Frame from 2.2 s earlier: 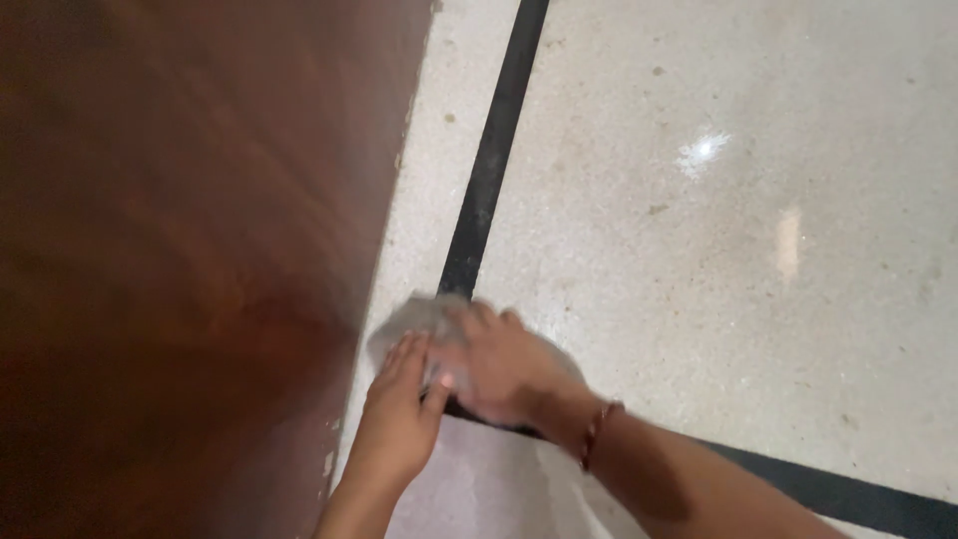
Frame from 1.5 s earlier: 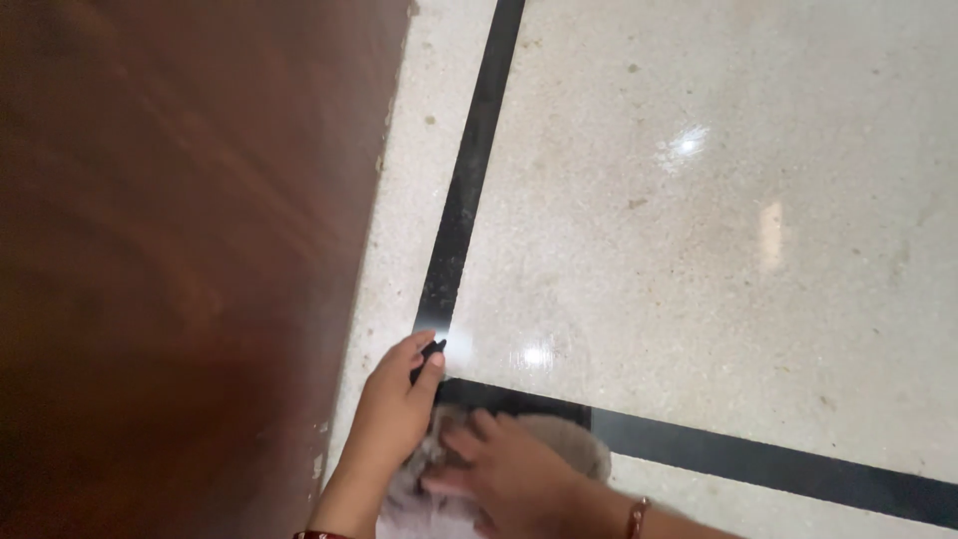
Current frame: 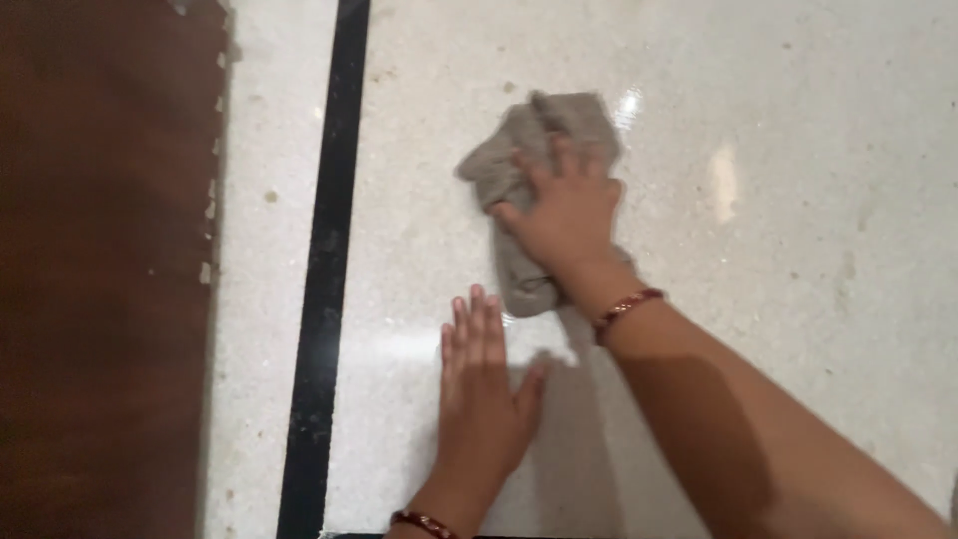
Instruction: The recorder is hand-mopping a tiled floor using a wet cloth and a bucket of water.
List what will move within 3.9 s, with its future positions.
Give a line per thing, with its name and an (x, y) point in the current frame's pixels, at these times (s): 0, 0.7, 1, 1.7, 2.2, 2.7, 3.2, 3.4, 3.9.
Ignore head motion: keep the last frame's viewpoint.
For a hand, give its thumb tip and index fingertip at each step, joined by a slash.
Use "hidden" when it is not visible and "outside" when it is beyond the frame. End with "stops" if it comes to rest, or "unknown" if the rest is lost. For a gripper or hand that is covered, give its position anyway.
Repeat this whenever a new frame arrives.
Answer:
grey-brown mopping cloth: (545, 195) (701, 274) (627, 238) (626, 282) (564, 383) (643, 443) (653, 440) (672, 380) (548, 495)
left hand: (536, 359)/(480, 296) (562, 356)/(528, 287) (554, 353)/(526, 289) (556, 347)/(526, 283) (541, 391)/(517, 325) outside/(471, 509) outside outside outside
right hand: (494, 215)/(520, 153) (643, 293)/(666, 228) (592, 274)/(574, 214) (600, 310)/(581, 250) (530, 462)/(530, 421) (627, 458)/(619, 404) (633, 453)/(629, 395) (647, 389)/(639, 333) outside/(506, 490)

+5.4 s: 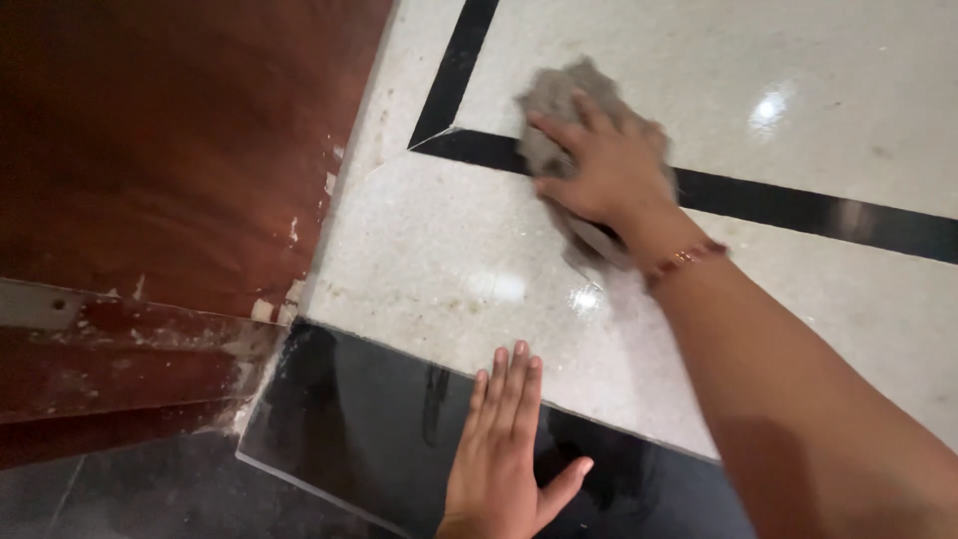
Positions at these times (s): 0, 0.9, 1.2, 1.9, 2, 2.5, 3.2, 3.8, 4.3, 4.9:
grey-brown mopping cloth: (587, 157) (366, 341) (401, 238) (317, 445) (316, 447) (318, 463) outside (351, 538) (429, 336) (763, 494)
left hand: (582, 458)/(523, 358) (558, 441)/(533, 365) (567, 470)/(537, 388) (569, 464)/(533, 381) (565, 466)/(531, 381) (568, 491)/(526, 407) outside (332, 438)/(363, 412) (410, 465)/(394, 381) outside/(475, 481)
right hand: (535, 193)/(534, 117) (357, 394)/(313, 362) (386, 263)/(367, 218) (334, 488)/(287, 477) (331, 483)/(279, 475) (356, 511)/(273, 488) outside outside/(270, 537) (408, 365)/(414, 311) (720, 526)/(745, 453)

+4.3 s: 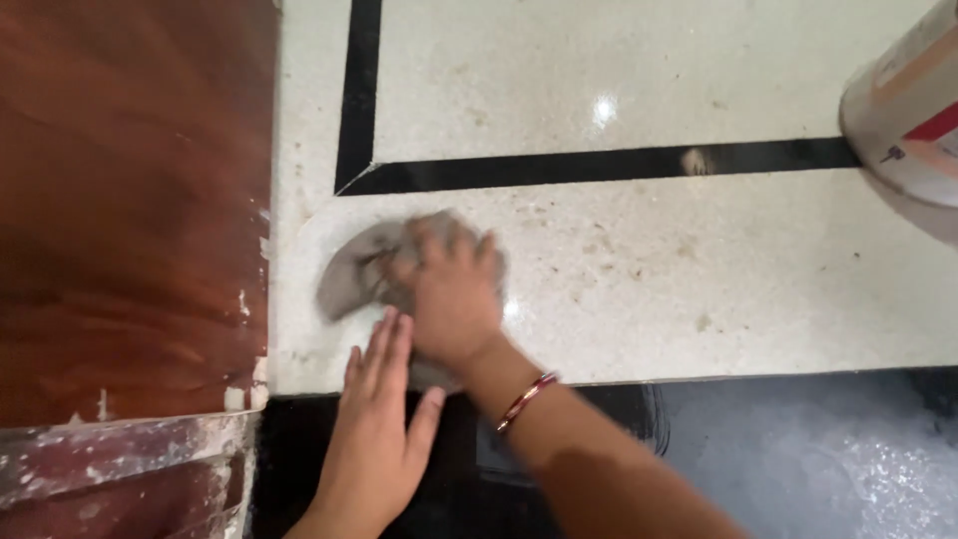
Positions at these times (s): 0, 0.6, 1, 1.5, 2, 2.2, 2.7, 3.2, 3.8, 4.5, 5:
grey-brown mopping cloth: (407, 281) (724, 319) (520, 420) outside (576, 376) (436, 418) (457, 511) (702, 432) outside (684, 412) (695, 455)
left hand: (429, 381)/(392, 311) (500, 494)/(488, 393) (489, 454)/(466, 406) (491, 513)/(490, 457) outside/(478, 504) (397, 484)/(408, 462) (437, 496)/(429, 450) (478, 521)/(477, 432) (410, 506)/(394, 445) outside/(461, 454) outside/(492, 461)
right hand: (394, 312)/(386, 263) (699, 358)/(702, 293) (536, 475)/(502, 418) outside (534, 404)/(501, 336) (422, 467)/(404, 431) outside/(395, 529) (672, 449)/(662, 379) outside (644, 422)/(647, 359) (646, 475)/(646, 402)

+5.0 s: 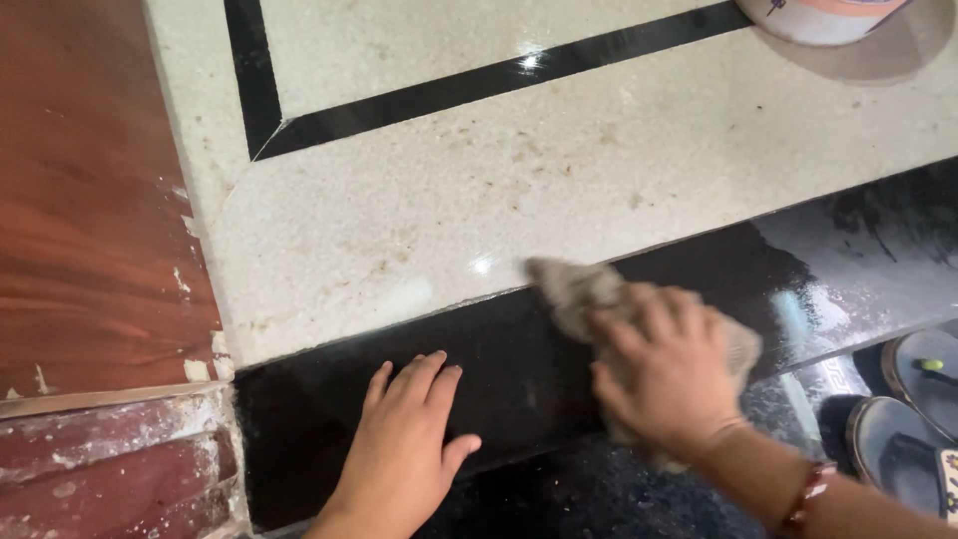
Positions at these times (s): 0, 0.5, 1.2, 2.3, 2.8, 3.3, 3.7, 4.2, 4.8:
grey-brown mopping cloth: (644, 344) (390, 386) (684, 291) outside outside (803, 374) outside (939, 365) outside
left hand: (470, 449)/(454, 367) (454, 358)/(423, 291) (592, 335)/(599, 251) (827, 337)/(825, 245) (869, 368)/(871, 280) (833, 334)/(826, 286) (862, 361)/(860, 314) (865, 333)/(865, 295) (824, 338)/(816, 294)
right hand: (600, 367)/(599, 303) (746, 537)/(720, 476) (634, 348)/(594, 291) (957, 253)/outside (955, 283)/outside (777, 427)/(752, 387) outside (907, 385)/(894, 325) outside

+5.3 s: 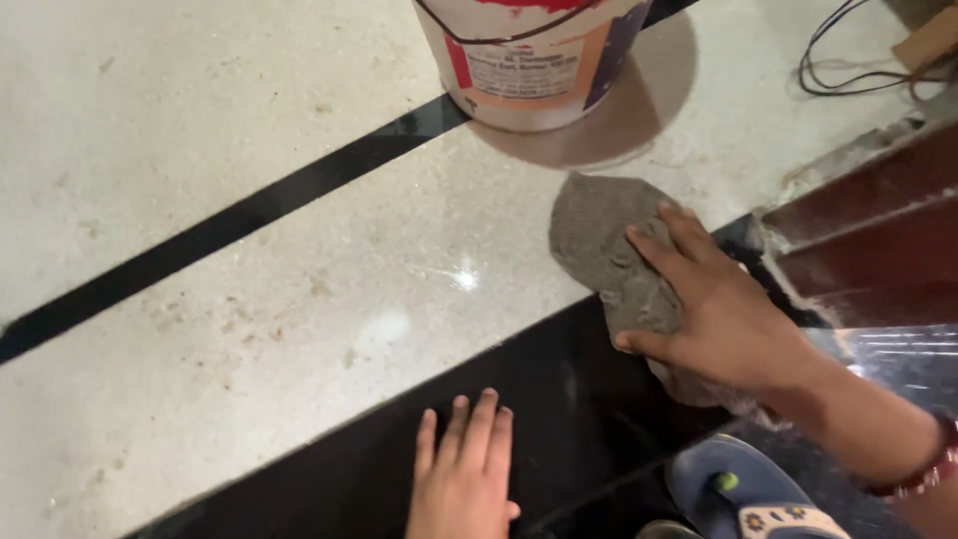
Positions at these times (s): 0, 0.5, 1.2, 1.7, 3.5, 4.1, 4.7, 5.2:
grey-brown mopping cloth: (636, 269) (316, 347) (595, 257) (618, 220) (680, 100) outside (294, 98) (484, 126)
white plastic bucket with red label: (527, 52) (527, 52) (527, 52) outside (63, 264) stops
left hand: (510, 512)/(502, 409) (374, 475)/(360, 440) (499, 429)/(481, 357) outside unknown
right hand: (622, 346)/(625, 232) (336, 410)/(286, 338) (591, 307)/(581, 223) (601, 275)/(623, 190) (600, 124)/(701, 67) outside (350, 130)/(304, 108) (502, 322)/(495, 313)

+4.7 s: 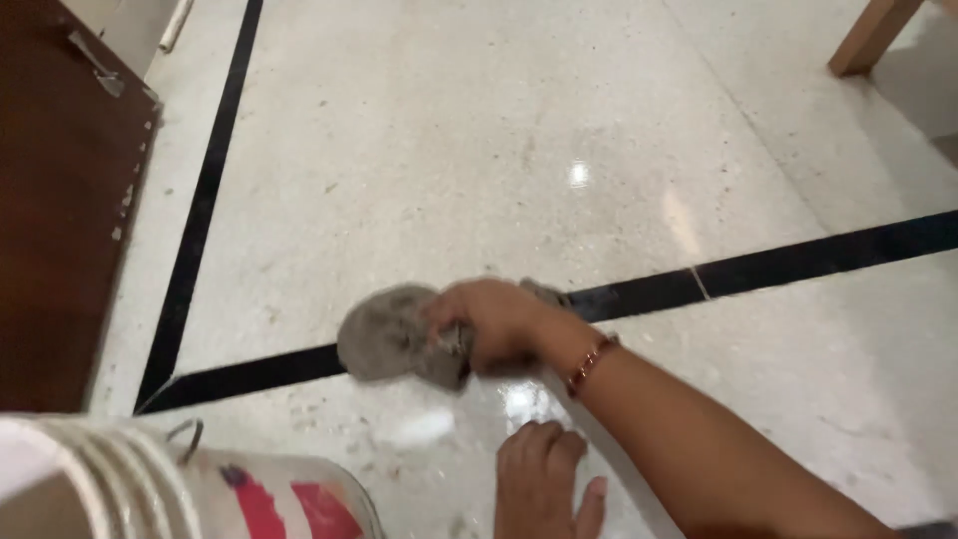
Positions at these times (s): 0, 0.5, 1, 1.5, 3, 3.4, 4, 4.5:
grey-brown mopping cloth: (427, 332) (624, 382) (868, 443) (688, 300) (727, 484) outside outside outside
left hand: (604, 485)/(566, 433) outside/(522, 518) outside/(639, 469) (640, 533)/(629, 507) outside outside outside outside
right hand: (478, 366)/(435, 341) outside (801, 466)/(877, 368) (635, 307)/(647, 260) (687, 521)/(682, 452) outside outside outside

